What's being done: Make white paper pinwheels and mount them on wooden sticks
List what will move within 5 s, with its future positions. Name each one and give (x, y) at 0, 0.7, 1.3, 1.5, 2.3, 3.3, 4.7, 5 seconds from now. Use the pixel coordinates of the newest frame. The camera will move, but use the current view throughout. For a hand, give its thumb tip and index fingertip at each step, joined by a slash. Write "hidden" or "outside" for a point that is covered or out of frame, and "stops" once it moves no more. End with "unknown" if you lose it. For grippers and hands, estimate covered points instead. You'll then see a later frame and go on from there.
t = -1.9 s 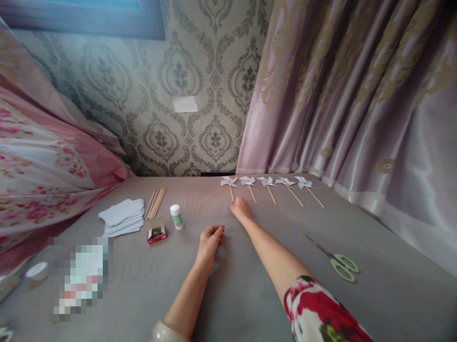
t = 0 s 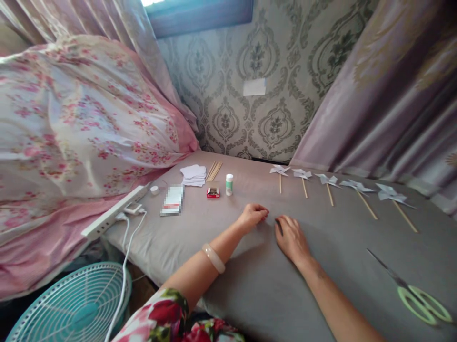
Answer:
white paper square: (193, 171) (193, 171) (195, 172) (196, 171) (195, 172) (191, 147) (276, 207) (277, 202)
left hand: (269, 211)/(270, 213) (191, 175)/(194, 173) (191, 174)/(189, 172) (192, 177)/(190, 174) (192, 175)/(190, 173) (182, 156)/(187, 160) (274, 213)/(271, 209) (278, 213)/(274, 212)
right hand: (277, 225)/(274, 220) (277, 225)/(274, 220) (278, 224)/(273, 220) (278, 224)/(274, 220) (278, 224)/(273, 220) (278, 222)/(273, 219) (294, 210)/(290, 214) (322, 213)/(317, 215)

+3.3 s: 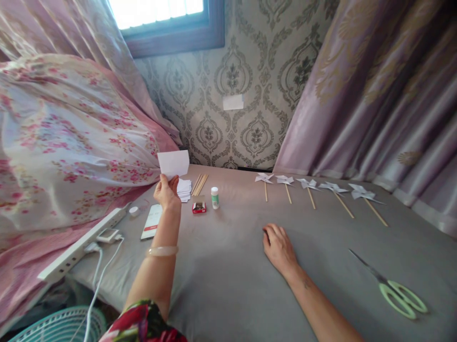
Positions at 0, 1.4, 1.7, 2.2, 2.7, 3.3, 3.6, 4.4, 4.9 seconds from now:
white paper square: (174, 163) (266, 219) (266, 214) (260, 213) (253, 213) (249, 208) (248, 207) (266, 186) (279, 196)
green-handled scissors: (383, 281) (383, 281) (383, 281) (381, 278) (387, 282) (399, 301) (402, 312) (292, 229) (285, 236)
left hand: (163, 174)/(169, 177) (260, 226)/(258, 221) (265, 225)/(261, 224) (258, 222)/(255, 220) (256, 221)/(251, 219) (254, 215)/(248, 217) (257, 218)/(251, 217) (270, 199)/(262, 203) (282, 210)/(277, 214)
right hand: (267, 234)/(261, 231) (279, 220)/(276, 224) (305, 221)/(301, 223) (380, 277)/(381, 275) (412, 297)/(411, 296) (409, 320)/(421, 334) (419, 337)/outside (285, 227)/(288, 243) (280, 239)/(283, 254)

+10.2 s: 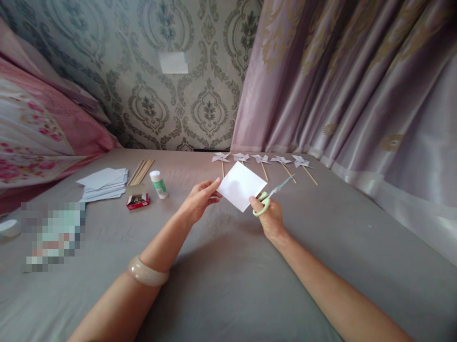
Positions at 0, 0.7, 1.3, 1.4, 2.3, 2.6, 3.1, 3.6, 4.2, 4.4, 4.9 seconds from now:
white paper square: (241, 185) (224, 164) (230, 169) (230, 169) (230, 169) (230, 169) (239, 174) stops
green-handled scissors: (270, 195) (240, 211) (240, 212) (240, 212) (240, 211) (239, 211) (245, 209) stops
left hand: (226, 183)/(226, 189) (228, 182)/(223, 188) (233, 188)/(229, 193) (233, 188)/(229, 193) (233, 187)/(228, 193) (233, 188)/(230, 194) (240, 194)/(238, 197) stops
right hand: (250, 199)/(256, 207) (234, 214)/(238, 230) (230, 218)/(241, 232) (229, 219)/(241, 232) (229, 218)/(241, 232) (229, 218)/(241, 232) (232, 214)/(242, 228) stops

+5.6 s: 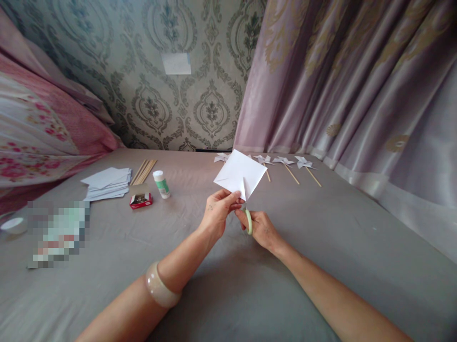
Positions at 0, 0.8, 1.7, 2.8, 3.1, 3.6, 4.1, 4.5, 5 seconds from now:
white paper square: (239, 175) (236, 181) (247, 183) (232, 170) (232, 170) (231, 169) (231, 169) (238, 173) (239, 173)
green-handled scissors: (246, 208) (268, 196) (279, 196) (243, 213) (243, 212) (244, 212) (244, 212) (247, 210) (248, 209)
left hand: (243, 193)/(239, 198) (223, 190)/(222, 188) (247, 199)/(243, 200) (240, 189)/(235, 194) (240, 189)/(235, 195) (239, 189)/(234, 195) (238, 189)/(234, 194) (244, 194)/(241, 198) (245, 195)/(241, 199)
right hand: (236, 213)/(245, 230) (257, 194)/(256, 205) (258, 195)/(260, 199) (236, 216)/(245, 232) (234, 217)/(244, 234) (232, 217)/(245, 233) (232, 217)/(245, 233) (235, 215)/(247, 231) (236, 213)/(248, 230)

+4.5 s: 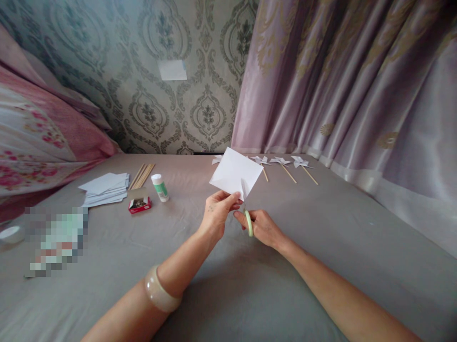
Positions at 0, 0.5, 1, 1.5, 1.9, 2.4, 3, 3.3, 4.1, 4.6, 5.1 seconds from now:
white paper square: (236, 173) (236, 173) (236, 173) (235, 174) (235, 174) (212, 164) (240, 187) (245, 182) (226, 168) (231, 171) (231, 171)
green-handled scissors: (246, 209) (246, 208) (246, 207) (245, 207) (245, 208) (242, 217) (271, 193) (276, 192) (248, 209) (243, 213) (243, 213)
left hand: (242, 194)/(239, 198) (243, 195)/(239, 199) (242, 194)/(239, 199) (242, 194)/(238, 199) (243, 194)/(238, 198) (221, 181)/(218, 184) (228, 193)/(227, 195) (233, 186)/(231, 188) (233, 186)/(227, 191) (236, 190)/(232, 191) (237, 190)/(232, 192)
right hand: (234, 215)/(247, 230) (235, 213)/(248, 229) (235, 212)/(248, 228) (235, 212)/(248, 228) (235, 212)/(248, 230) (230, 220)/(241, 233) (252, 197)/(258, 204) (255, 196)/(258, 201) (241, 210)/(246, 229) (237, 216)/(244, 234) (235, 217)/(245, 232)

